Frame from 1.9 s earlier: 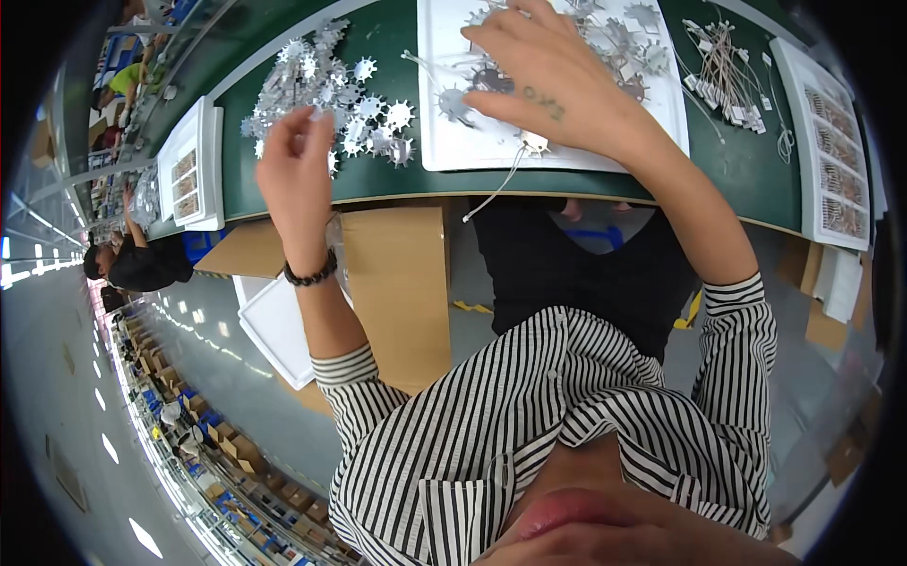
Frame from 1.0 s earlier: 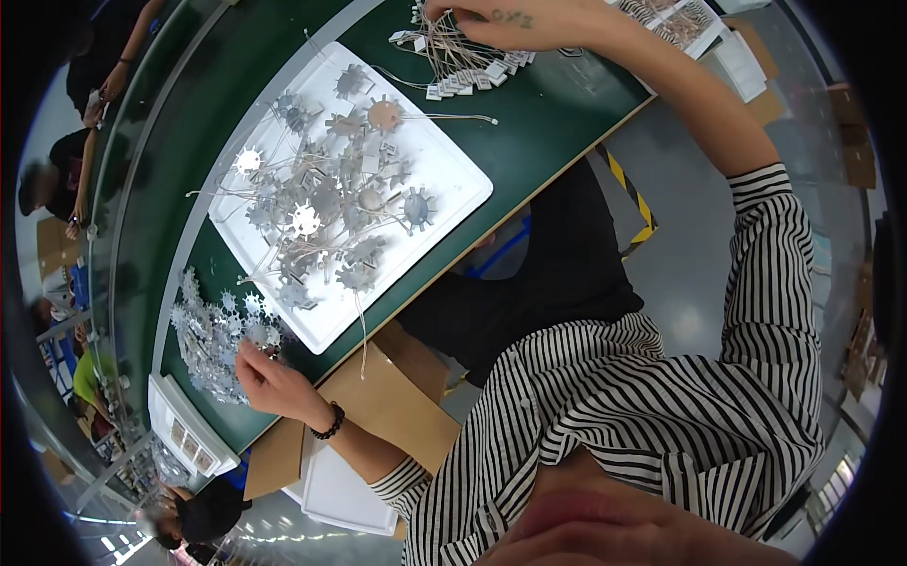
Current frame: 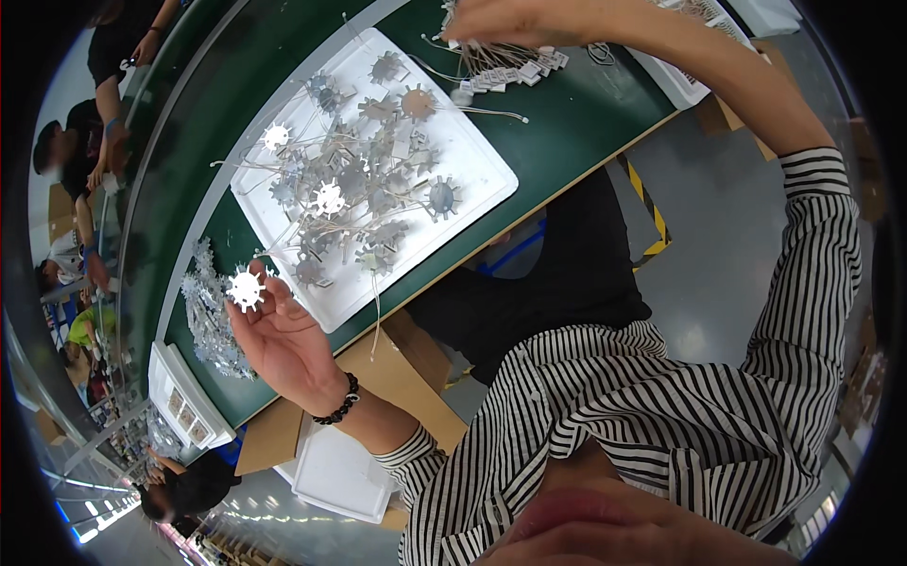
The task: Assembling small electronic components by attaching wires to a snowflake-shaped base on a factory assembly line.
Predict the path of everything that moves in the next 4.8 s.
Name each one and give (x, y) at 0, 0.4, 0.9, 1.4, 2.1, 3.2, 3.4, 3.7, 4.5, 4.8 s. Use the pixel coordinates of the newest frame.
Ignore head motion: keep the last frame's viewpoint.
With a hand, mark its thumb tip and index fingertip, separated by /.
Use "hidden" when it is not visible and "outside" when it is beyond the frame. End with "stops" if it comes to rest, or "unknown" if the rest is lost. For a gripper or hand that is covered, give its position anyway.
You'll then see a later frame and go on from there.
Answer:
snowflake-shaped metal base: (247, 289) (268, 238) (281, 249) (301, 246) (342, 251) hidden hidden hidden hidden hidden
white wire with connector: hidden (415, 98) (317, 268) (338, 227) hidden hidden hidden hidden hidden hidden
snowflake-shaped metal base: hidden hidden hidden hidden hidden hidden hidden hidden (249, 295) (292, 282)
white wire with connector: hidden hidden hidden hidden hidden hidden hidden hidden (338, 210) (304, 306)
left hand: (233, 314)/(243, 286) (232, 273)/(256, 240) (243, 264)/(270, 243) (272, 255)/(295, 241) (224, 303)/(233, 284) (283, 338)/(275, 329) (287, 335)/(279, 328) (300, 319)/(281, 316) (248, 312)/(246, 279) (264, 311)/(279, 255)
right hand: (478, 54)/(460, 49) (324, 109)/(315, 109) (329, 269)/(340, 274) (332, 252)/(341, 255) (334, 264)/(331, 236) (497, 30)/(510, 39) (467, 30)/(479, 36) outside (352, 230)/(340, 219) (327, 308)/(335, 316)

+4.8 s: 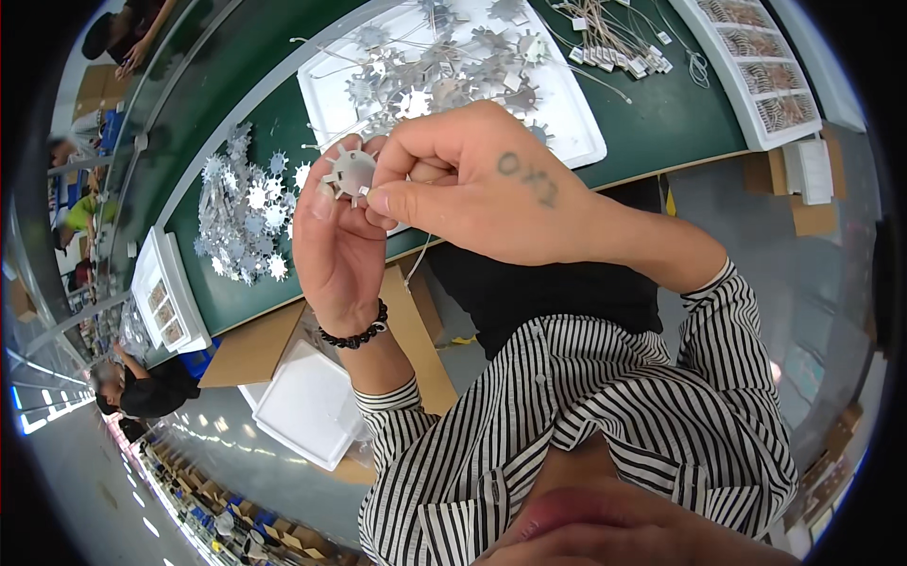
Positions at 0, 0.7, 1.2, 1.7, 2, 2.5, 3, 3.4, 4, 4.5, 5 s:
snowflake-shaped metal base: (350, 174) (400, 165) (476, 170) (537, 173) (551, 186) hidden hidden hidden hidden hidden hidden
white wire with connector: (371, 192) (412, 175) (463, 186) (494, 186) (511, 187) hidden hidden hidden hidden hidden hidden
snowflake-shaped metal base: hidden hidden hidden hidden hidden hidden hidden hidden hidden (311, 192) (337, 195)
white wire with connector: hidden hidden hidden hidden (675, 23) (668, 20) (664, 19) (622, 32) (504, 89) (334, 217) (337, 211)
left hand: (309, 195)/(343, 143) (389, 196)/(388, 140) (479, 209)/(462, 141) (531, 225)/(521, 193) (483, 169)/(490, 169) (277, 213)/(270, 187) (289, 259)/(286, 243) (301, 254)/(293, 243) (306, 188)/(290, 167) (309, 204)/(283, 190) (342, 224)/(318, 207)
right hand: (397, 202)/(403, 214) (432, 185)/(424, 182) (498, 165)/(460, 99) (540, 187)/(502, 151) (561, 193)/(548, 169) (652, 31)/(644, 5) (693, 58)/(684, 54) (609, 20)/(597, 18) outside (355, 210)/(358, 228) (353, 212)/(370, 234)

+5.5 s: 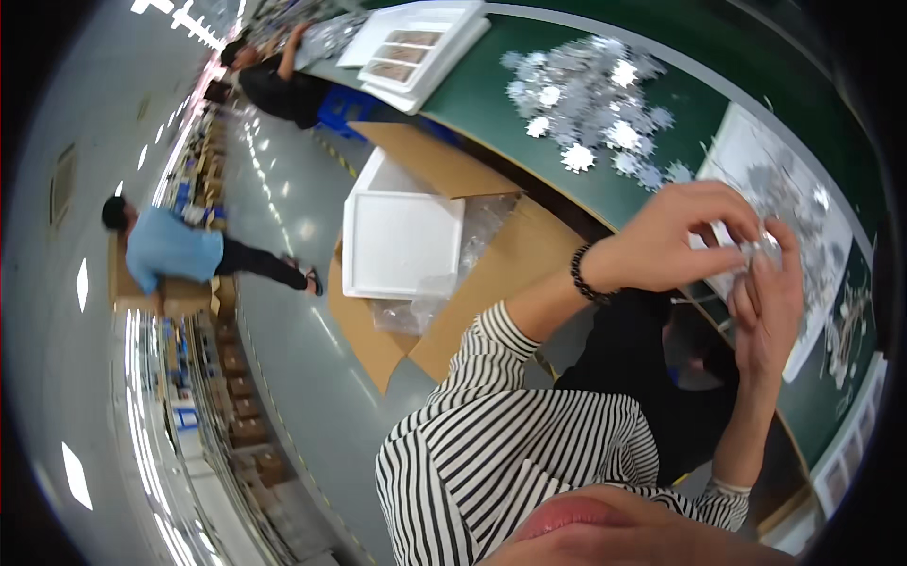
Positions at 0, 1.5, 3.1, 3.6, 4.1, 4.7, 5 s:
snowflake-shaped metal base: hidden hidden (639, 149) (682, 139) (739, 193) (747, 207) (758, 212)
left hand: (730, 261)/(745, 244) (653, 175)/(647, 146) (640, 167)/(634, 140) (685, 167)/(670, 126) (736, 217)/(730, 172) (741, 225)/(751, 191) (745, 224)/(761, 199)
right hand: (758, 256)/(762, 220) (808, 304)/(828, 279) (853, 210)/(854, 203) (874, 224)/(872, 210) (757, 230)/(755, 231) (762, 204)/(753, 212) (769, 216)/(757, 212)

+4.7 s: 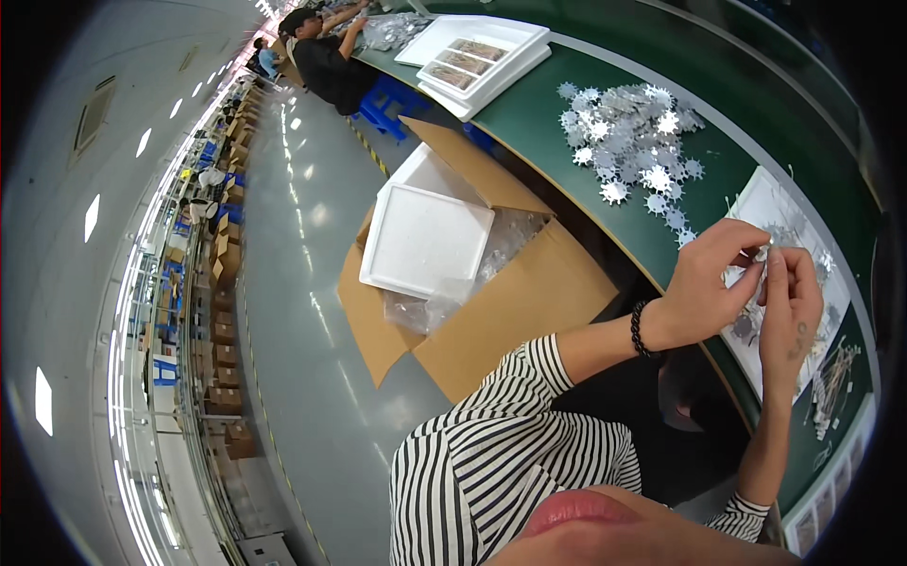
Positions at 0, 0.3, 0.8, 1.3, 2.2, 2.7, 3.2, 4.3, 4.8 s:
snowflake-shaped metal base: (761, 255) (769, 261) (771, 289) hidden hidden hidden hidden hidden hidden
snowflake-shaped metal base: hidden hidden hidden hidden hidden (699, 113) (802, 145) (820, 213) (818, 220)
white wire with connector: hidden hidden hidden hidden hidden hidden hidden (833, 222) (821, 239)
left hand: (754, 269)/(767, 240) (758, 270)/(774, 250) (754, 313)/(773, 286) (758, 310)/(768, 299) (681, 164)/(689, 151) (700, 115)/(695, 102) (788, 130)/(794, 140) (813, 185)/(825, 195) (806, 202)/(815, 208)
right hand: (774, 254)/(766, 262) (779, 267)/(769, 263) (787, 296)/(793, 247) (772, 321)/(772, 303) unknown

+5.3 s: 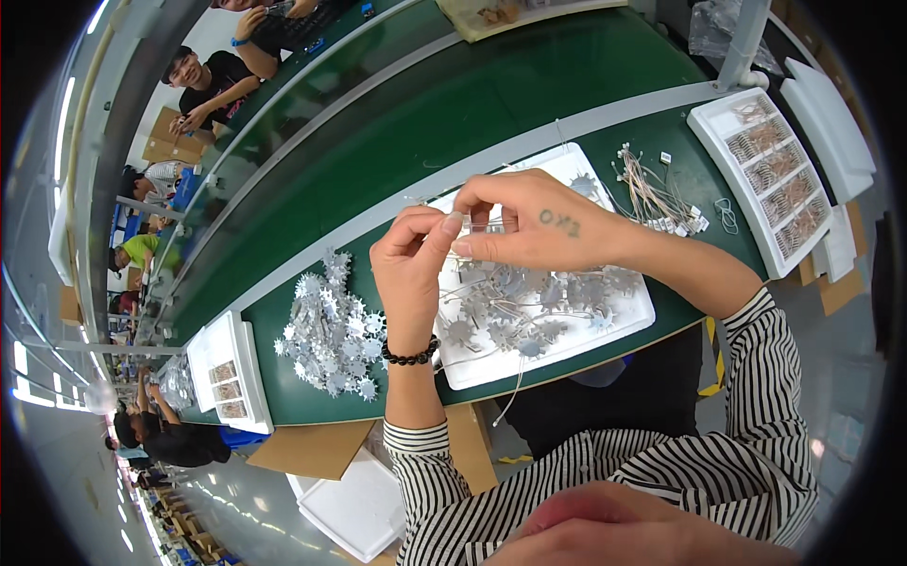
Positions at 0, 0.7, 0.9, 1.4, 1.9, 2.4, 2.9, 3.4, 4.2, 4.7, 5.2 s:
snowflake-shaped metal base: hidden hidden hidden hidden (371, 341) (420, 193) (408, 209) (414, 216) (442, 233) (463, 228) hidden
white wire with connector: hidden hidden hidden hidden hidden (459, 209) (453, 218) (457, 219) (464, 239) (474, 232) hidden
left hand: (445, 216)/(450, 224) (412, 351)/(404, 335) (414, 358)/(407, 336) (419, 367)/(414, 344) (360, 359)/(355, 324) (397, 210)/(420, 171) (379, 236)/(391, 185) (390, 246)/(393, 190) (422, 266)/(431, 217) (456, 244)/(458, 206) (467, 224)/(466, 208)
right hand: (475, 247)/(479, 226) (608, 241)/(617, 216) (690, 187)/(682, 153) (680, 179)/(679, 172) (545, 132)/(545, 134) (486, 220)/(504, 248) (476, 227)/(492, 253) (481, 236)/(491, 265) (481, 244)/(492, 277) (481, 228)/(486, 266) (462, 239)/(465, 257)

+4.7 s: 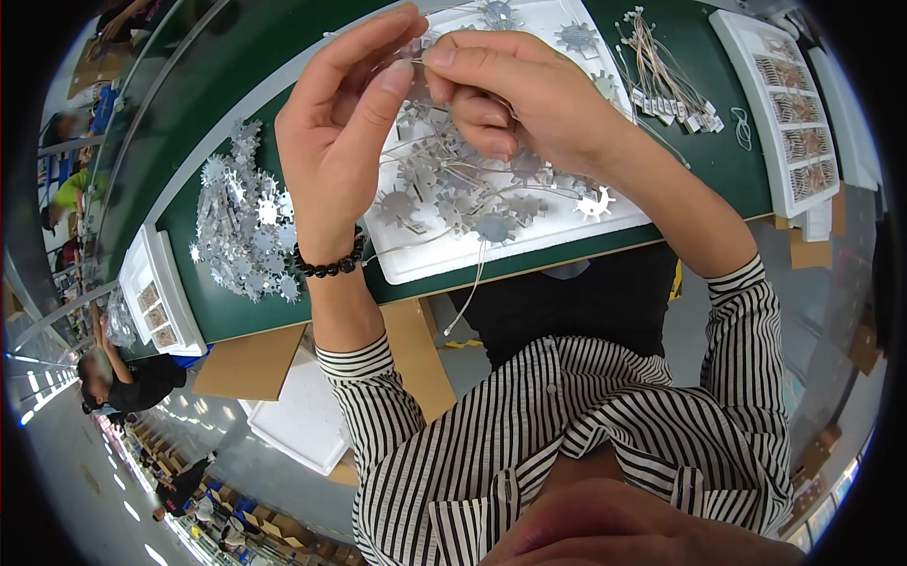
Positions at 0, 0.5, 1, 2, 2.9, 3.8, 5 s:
snowflake-shaped metal base: hidden hidden hidden hidden (491, 63) (471, 104) (547, 40)
white wire with connector: hidden hidden hidden hidden (534, 92) (502, 109) hidden
left hand: (394, 80)/(402, 28) (414, 45)/(414, 24) (294, 7)/outside (355, 247)/(335, 226) (507, 93)/(465, 37) (483, 135)/(444, 81) (420, 121)/(368, 55)
right hand: (437, 56)/(440, 114) (405, 62)/(408, 94) (457, 159)/(472, 158) (793, 72)/(789, 71) (563, 112)/(570, 115) (549, 119)/(541, 118) (560, 56)/(545, 20)

